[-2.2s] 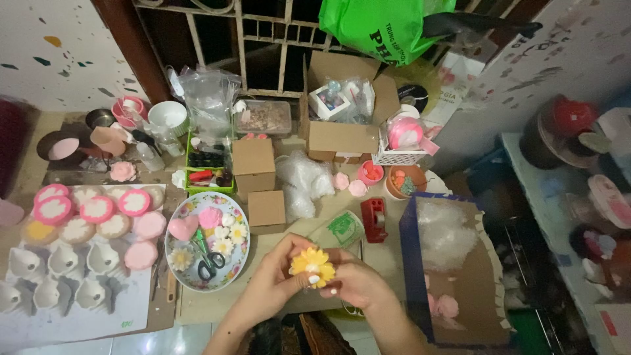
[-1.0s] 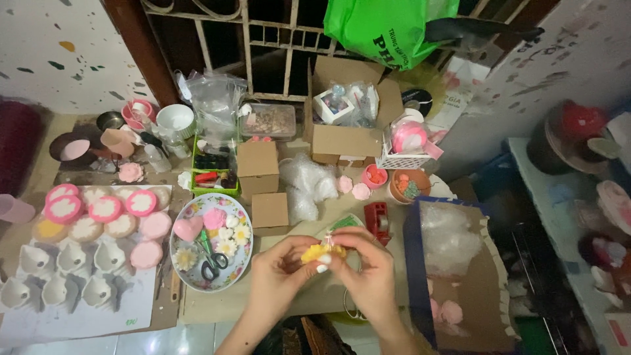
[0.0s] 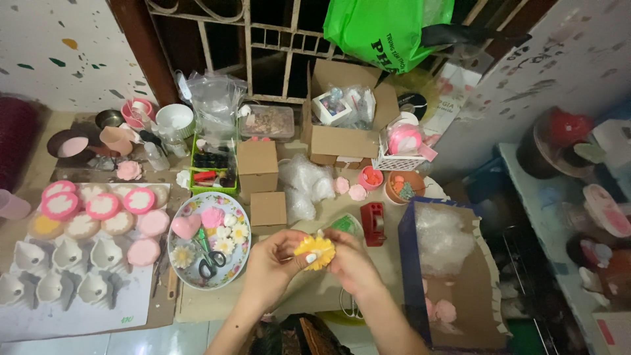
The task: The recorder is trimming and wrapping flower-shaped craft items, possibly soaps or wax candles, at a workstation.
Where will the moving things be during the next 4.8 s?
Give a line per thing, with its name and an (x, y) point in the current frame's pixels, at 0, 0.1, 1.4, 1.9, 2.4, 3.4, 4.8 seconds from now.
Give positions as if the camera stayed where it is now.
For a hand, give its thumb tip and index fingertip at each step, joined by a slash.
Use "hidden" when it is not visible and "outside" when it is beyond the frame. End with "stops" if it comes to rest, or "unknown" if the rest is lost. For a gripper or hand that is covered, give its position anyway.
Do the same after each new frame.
yellow flower-shaped candle: (315, 251) (315, 255) (312, 251) (314, 255) (306, 261) (301, 263) (289, 267)
left hand: (311, 258)/(308, 240) (311, 260)/(309, 243) (300, 252)/(311, 229) (301, 252)/(315, 234) (295, 245)/(311, 237) (292, 242)/(295, 245) (283, 244)/(295, 247)
right hand: (325, 241)/(321, 234) (322, 248)/(312, 244) (338, 263)/(336, 243) (333, 264)/(332, 251) (328, 273)/(327, 254) (328, 275)/(324, 250) (297, 260)/(290, 247)

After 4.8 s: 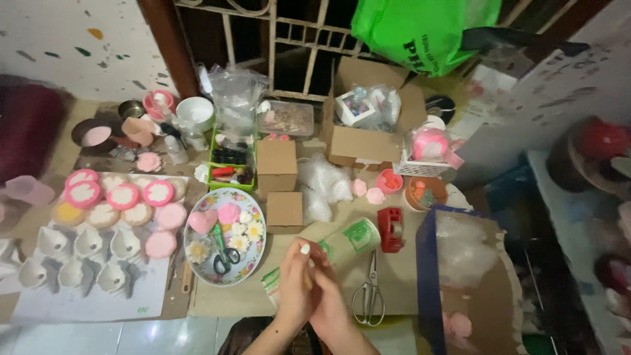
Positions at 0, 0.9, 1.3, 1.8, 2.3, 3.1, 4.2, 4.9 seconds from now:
yellow flower-shaped candle: (309, 273) (246, 226) (243, 203) (239, 199) stops
roll of plastic wrap with green print: (335, 252) (335, 252) (335, 252) (335, 252) (313, 275) (309, 276) (301, 276) (318, 264)
left hand: (306, 251)/(317, 255) (238, 225)/(237, 222) (243, 202)/(237, 194) (243, 232)/(239, 237) (258, 299)/(262, 300) (264, 306)/(265, 311) (326, 257)/(329, 252) (309, 294)/(318, 242)
right hand: (317, 266)/(311, 252) (352, 267)/(352, 263) (390, 302)/(394, 296) (386, 250)/(395, 244) (366, 253)/(372, 247) (332, 257)/(329, 255) (348, 257)/(338, 245) (358, 256)/(353, 255)

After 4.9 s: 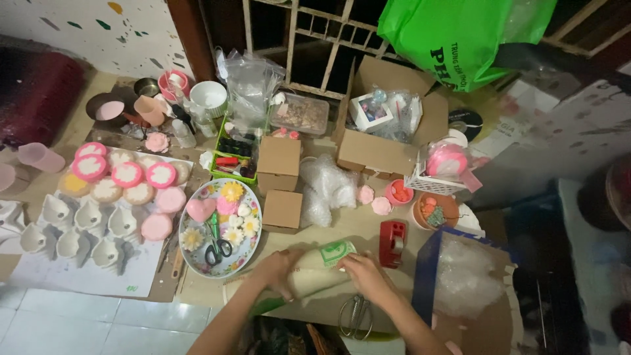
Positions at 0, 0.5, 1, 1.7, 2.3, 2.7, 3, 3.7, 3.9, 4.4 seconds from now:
roll of plastic wrap with green print: (299, 275) (302, 281) (295, 276) (312, 248) (300, 263) (318, 275) (311, 275) (305, 279) stops
pink flower-shaped candle: (365, 194) (365, 194) (365, 194) (363, 195) (384, 235) (396, 260) (388, 232) (325, 246) (323, 251) (330, 255)
left hand: (290, 302)/(307, 247) (287, 297)/(301, 258) (343, 263)/(345, 254) (338, 257)/(341, 249) (335, 268)/(342, 268) (335, 255)/(340, 254) (340, 246)/(345, 248) (334, 234)/(341, 234) (331, 230)/(337, 231) (332, 243)/(333, 235)
right hand: (345, 269)/(340, 267) (355, 271)/(346, 270) (346, 253)/(345, 246) (358, 205)/(367, 183) (378, 254)/(384, 213) (386, 283)/(400, 239) (398, 231)/(393, 215) (334, 241)/(329, 227) (342, 234)/(325, 236) (332, 268)/(336, 231)

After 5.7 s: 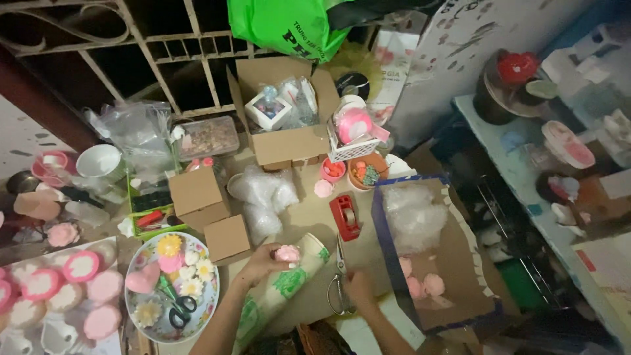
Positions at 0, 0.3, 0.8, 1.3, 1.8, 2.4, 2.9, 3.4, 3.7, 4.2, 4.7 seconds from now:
pink flower-shaped candle: (288, 254) (292, 257) (289, 257) (289, 259) (286, 254) (277, 248) (280, 237) (299, 198) (321, 199) (330, 194) (336, 198)
silver metal scissors: (340, 276) (343, 277) (352, 320) (329, 302) (353, 296) (318, 300) (286, 295) (356, 265) (359, 257) (438, 231) (438, 231)
left hand: (293, 267)/(294, 252) (294, 262)/(297, 253) (287, 259)/(294, 251) (286, 263)/(295, 254) (285, 258)/(290, 248) (277, 254)/(282, 243) (282, 242)/(284, 233) (287, 190)/(299, 186) (304, 191)/(318, 189) (316, 185)/(332, 185) (317, 187)/(329, 185)
right hand: (344, 281)/(346, 277) (339, 298)/(351, 284) (374, 317)/(345, 319) (350, 297)/(310, 316) (346, 314)/(362, 286) (330, 315)/(334, 285) (295, 306)/(305, 288) (346, 276)/(353, 270) (346, 261)/(352, 260) (348, 208)/(345, 205) (360, 208)/(363, 211)

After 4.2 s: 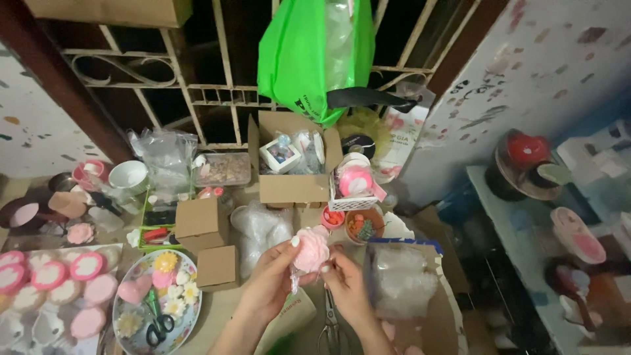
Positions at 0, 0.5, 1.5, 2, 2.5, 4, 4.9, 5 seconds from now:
pink flower-shaped candle: (311, 250) (313, 256) (326, 296) (323, 307) (312, 272) (318, 288) (323, 295) (324, 291)
left hand: (295, 241)/(312, 242) (295, 243)/(309, 242) (315, 271)/(335, 287) (315, 284)/(336, 295) (311, 288)/(317, 263) (315, 305)/(316, 283) (310, 311)/(325, 285) (312, 309)/(327, 280)
right hand: (327, 267)/(325, 263) (335, 271)/(338, 274) (324, 283)/(329, 257) (344, 290)/(337, 275) (346, 267)/(342, 264) (355, 281)/(345, 266) (341, 277)/(338, 273) (337, 276)/(335, 274)

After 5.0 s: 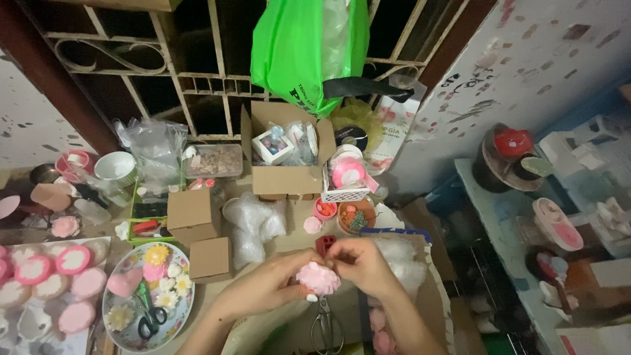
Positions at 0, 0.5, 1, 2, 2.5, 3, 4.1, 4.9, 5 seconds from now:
pink flower-shaped candle: (318, 279) (321, 274) (316, 273) (307, 250) (300, 265) (298, 275) (287, 279) stops
left hand: (307, 296)/(322, 268) (316, 293)/(327, 248) (309, 294)/(316, 271) (307, 267)/(309, 245) (280, 249)/(294, 252) (288, 249)/(285, 241) (278, 235)/(281, 270) (281, 232)/(285, 268) (285, 236)/(287, 269)
right hand: (331, 265)/(328, 263) (331, 262)/(323, 257) (327, 283)/(326, 268) (324, 244)/(323, 238) (321, 244)/(321, 242) (307, 260)/(304, 260) (300, 304)/(310, 288) (312, 265)/(316, 262) (310, 260)/(314, 259)

